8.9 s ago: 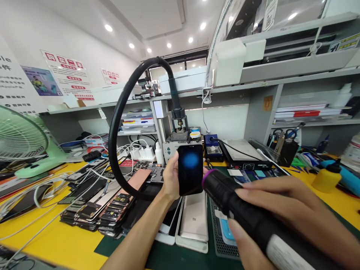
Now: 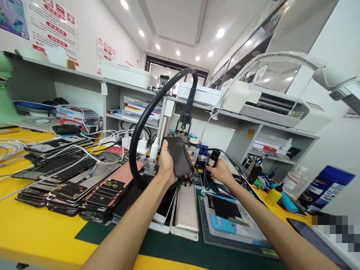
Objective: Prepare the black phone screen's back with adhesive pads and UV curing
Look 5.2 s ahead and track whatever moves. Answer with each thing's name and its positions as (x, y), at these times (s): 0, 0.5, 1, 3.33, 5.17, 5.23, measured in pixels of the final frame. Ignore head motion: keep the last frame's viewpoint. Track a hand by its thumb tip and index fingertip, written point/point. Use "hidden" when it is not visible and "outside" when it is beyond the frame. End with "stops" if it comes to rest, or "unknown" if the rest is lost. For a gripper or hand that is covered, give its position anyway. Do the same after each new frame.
black phone screen: (180, 157) (190, 156) (206, 164) (235, 185) (227, 190) (228, 190)
left hand: (173, 140)/(186, 145) (179, 140)/(196, 151) (201, 153)/(212, 158) (250, 195)/(230, 175) unknown
right hand: (207, 164)/(208, 163) (205, 169)/(204, 164) (204, 186)/(206, 161) (258, 167)/(246, 170) (233, 208)/(236, 212) (234, 209)/(237, 213)

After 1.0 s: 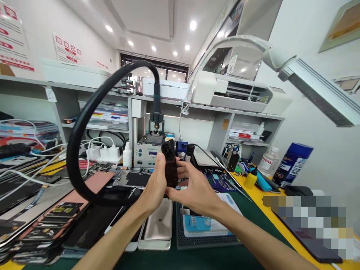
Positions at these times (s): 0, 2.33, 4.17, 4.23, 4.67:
black phone screen: (170, 165) (198, 183) (192, 190) stops
left hand: (161, 154)/(180, 157) (210, 192)/(197, 172) unknown
right hand: (167, 191)/(172, 161) (224, 158)/(215, 163) (198, 209)/(199, 213) stops

